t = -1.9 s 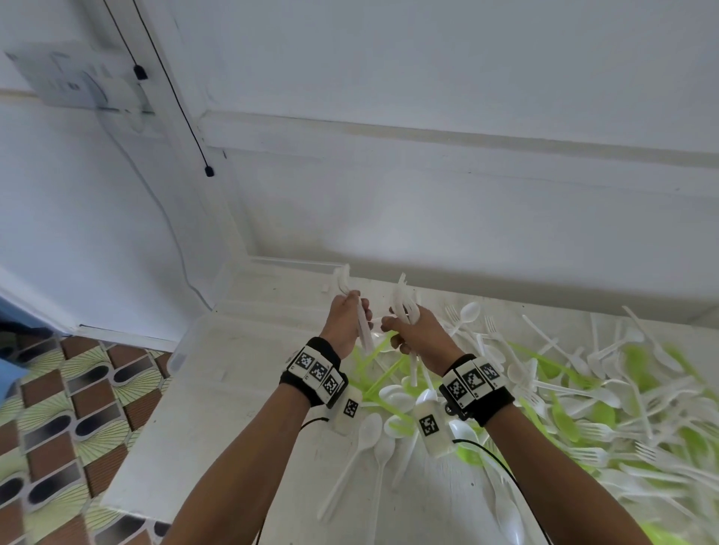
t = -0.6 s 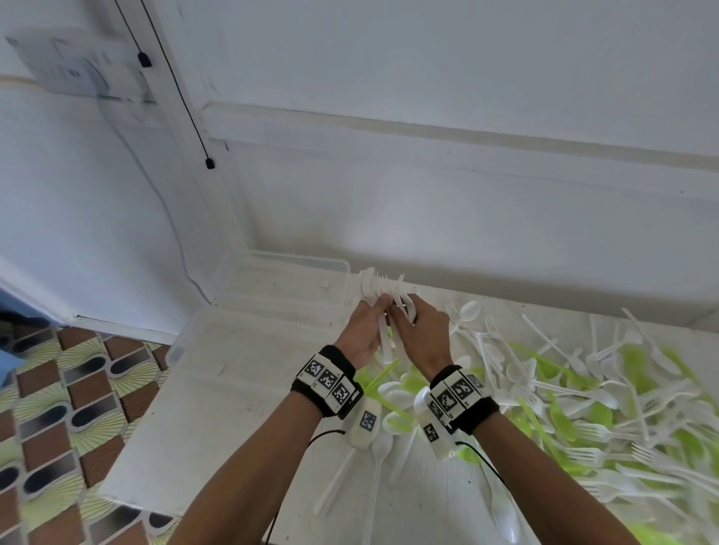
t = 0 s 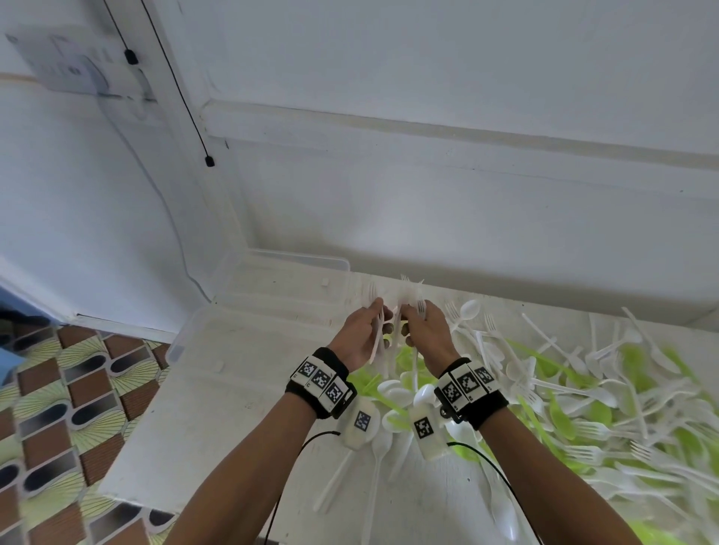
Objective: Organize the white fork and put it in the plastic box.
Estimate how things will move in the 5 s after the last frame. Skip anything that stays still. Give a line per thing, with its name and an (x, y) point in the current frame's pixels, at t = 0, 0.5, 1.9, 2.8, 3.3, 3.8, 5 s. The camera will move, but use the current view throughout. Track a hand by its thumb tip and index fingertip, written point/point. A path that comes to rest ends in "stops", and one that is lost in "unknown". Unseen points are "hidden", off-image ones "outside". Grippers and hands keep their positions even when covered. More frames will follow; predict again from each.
left hand: (380, 301)/(388, 317) (391, 312)/(393, 312) (389, 312)/(405, 311) (389, 316)/(385, 320) (394, 320)/(398, 330) (392, 325)/(387, 328) (393, 314)/(399, 325)
right hand: (404, 308)/(400, 315) (392, 311)/(399, 323) (395, 312)/(399, 310) (402, 299)/(401, 299) (390, 303)/(392, 303) (409, 292)/(407, 293) (389, 286)/(363, 303)

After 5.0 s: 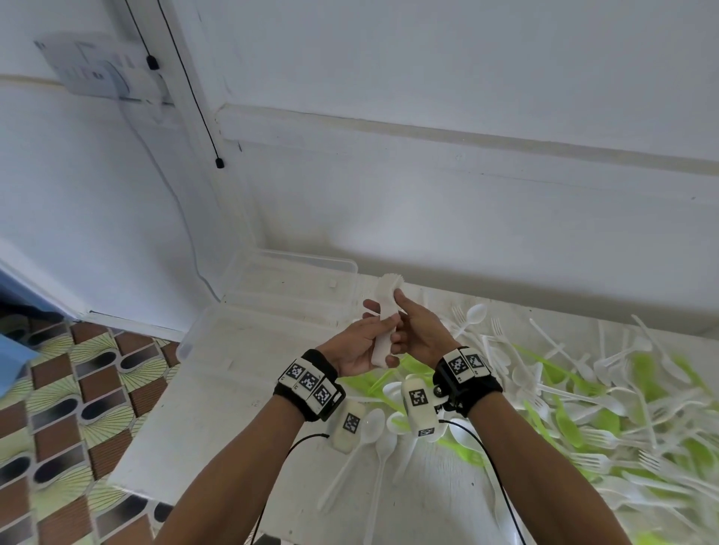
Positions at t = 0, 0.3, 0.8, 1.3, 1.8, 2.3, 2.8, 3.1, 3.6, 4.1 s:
stack of white plastic forks: (385, 319) (379, 310) (365, 302) hidden hidden hidden (267, 298) stops
left hand: (400, 316)/(405, 326) (400, 319)/(398, 326) (398, 342)/(392, 361) unknown
right hand: (395, 288)/(369, 304) (385, 291)/(379, 291) (362, 300)/(365, 277) unknown

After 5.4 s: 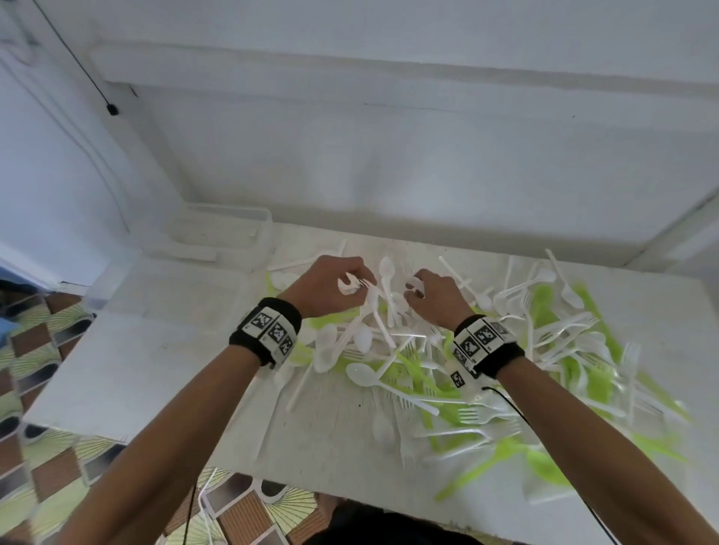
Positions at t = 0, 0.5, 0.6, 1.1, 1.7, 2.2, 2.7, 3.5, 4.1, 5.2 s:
small bunch of white forks: (365, 292) (321, 286) (319, 285) (331, 324) (287, 301) (284, 308) (299, 295) (383, 295) hidden hidden
large bunch of white forks: (415, 285) (374, 330) (367, 342) (374, 327) (385, 291) (349, 326) (410, 288) (451, 257) (481, 302) (488, 307)
left hand: (364, 291)/(364, 286) (324, 269)/(320, 265) (321, 274)/(322, 268) (352, 333)/(341, 328) (301, 302)/(295, 310) (302, 318)/(295, 299) (305, 301)/(309, 288) (394, 299)/(399, 302) (407, 279)/(416, 265) (414, 275)/(407, 267)
right hand: (408, 292)/(414, 288) (366, 347)/(380, 336) (367, 362)/(375, 343) (370, 348)/(373, 342) (381, 299)/(391, 287) (341, 347)/(342, 314) (394, 302)/(418, 294) (435, 265)/(436, 271) (457, 300)/(452, 301) (472, 300)/(477, 315)

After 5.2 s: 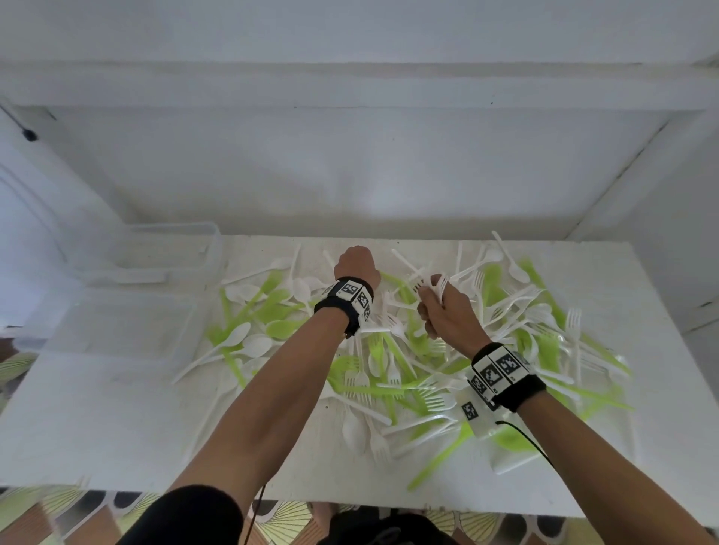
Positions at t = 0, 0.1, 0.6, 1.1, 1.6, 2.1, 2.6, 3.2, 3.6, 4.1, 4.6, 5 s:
small bunch of white forks: hidden hidden hidden (355, 265) (312, 270) (322, 305) (344, 314) (311, 264) (343, 300) (355, 347) (358, 364) (350, 344)
large bunch of white forks: (436, 292) (436, 289) (451, 284) (421, 297) (394, 308) (402, 305) (440, 273) (422, 307) (423, 340) (438, 359) (439, 339) (439, 338)
left hand: (368, 270)/(361, 264) (368, 270)/(359, 267) (357, 272)/(354, 275) (366, 262)/(352, 274) (317, 266)/(324, 273) (345, 304)/(329, 318) (354, 317)/(345, 326) (318, 260)/(308, 259) (363, 297)/(347, 311) (368, 357)/(367, 342) (351, 363)/(362, 366) (347, 354)/(351, 336)
right hand: (421, 287)/(427, 301) (421, 287)/(430, 301) (432, 280)/(437, 290) (407, 297)/(411, 303) (380, 318)/(406, 324) (398, 316)/(408, 311) (430, 264)/(429, 262) (395, 310)/(406, 310) (414, 360)/(427, 357) (431, 372)/(428, 356) (424, 343)/(435, 335) (416, 353)/(429, 331)

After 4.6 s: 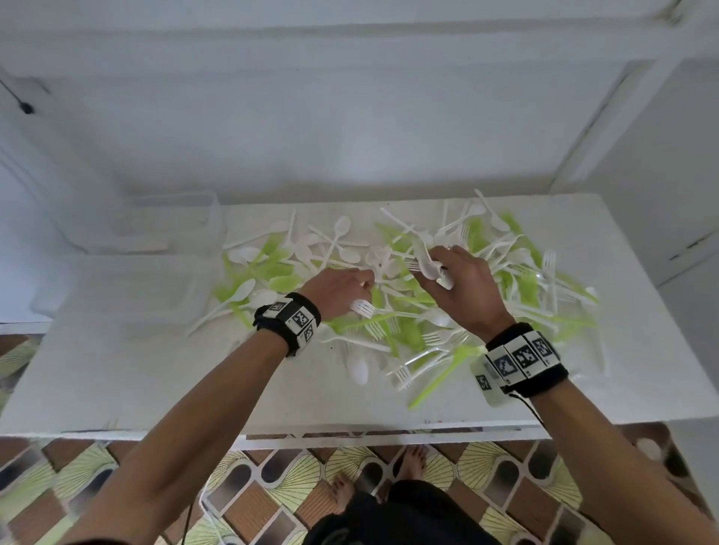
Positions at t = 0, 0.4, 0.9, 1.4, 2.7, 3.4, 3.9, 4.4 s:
small bunch of white forks: (358, 306) (351, 284) (349, 276) (383, 364) (339, 262) (355, 290) (339, 256) (348, 243)
large bunch of white forks: (430, 266) (430, 268) (434, 321) (446, 273) (458, 306) (467, 275) (468, 261) (422, 252)
left hand: (352, 305)/(362, 308) (348, 293)/(351, 277) (352, 290)/(348, 276) (378, 360)/(387, 359) (347, 272)/(335, 272) (340, 288)/(343, 289) (341, 265)/(345, 255) (369, 249)/(359, 251)
right hand: (417, 270)/(426, 264) (411, 280)/(421, 265) (441, 332)/(441, 318) (433, 284)/(447, 276) (441, 318)/(459, 319) (440, 282)/(450, 292) (439, 265)/(433, 267) (394, 237)/(396, 245)

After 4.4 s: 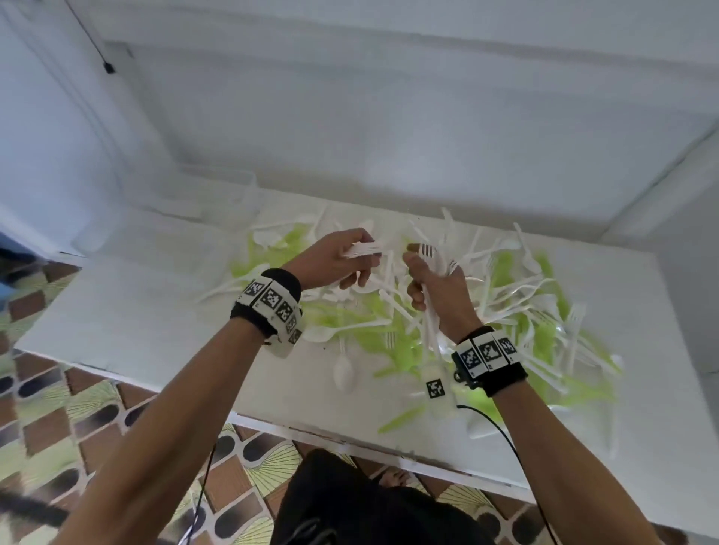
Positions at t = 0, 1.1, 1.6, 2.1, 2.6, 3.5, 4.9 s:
small bunch of white forks: (359, 249) (280, 212) (271, 199) (286, 207) (287, 218) (258, 219) (272, 225)
large bunch of white forks: (434, 275) (326, 217) (306, 205) (327, 210) (327, 212) (327, 202) (293, 219)
left hand: (378, 261)/(369, 261) (289, 208)/(292, 226) (280, 196)/(286, 208) (288, 209)/(294, 219) (287, 214)/(296, 230) (266, 189)/(269, 206) (269, 179)/(294, 196)
right hand: (407, 254)/(410, 263) (302, 196)/(317, 217) (291, 185)/(291, 206) (297, 194)/(310, 212) (304, 195)/(313, 207) (307, 191)/(316, 195) (269, 206)/(278, 211)

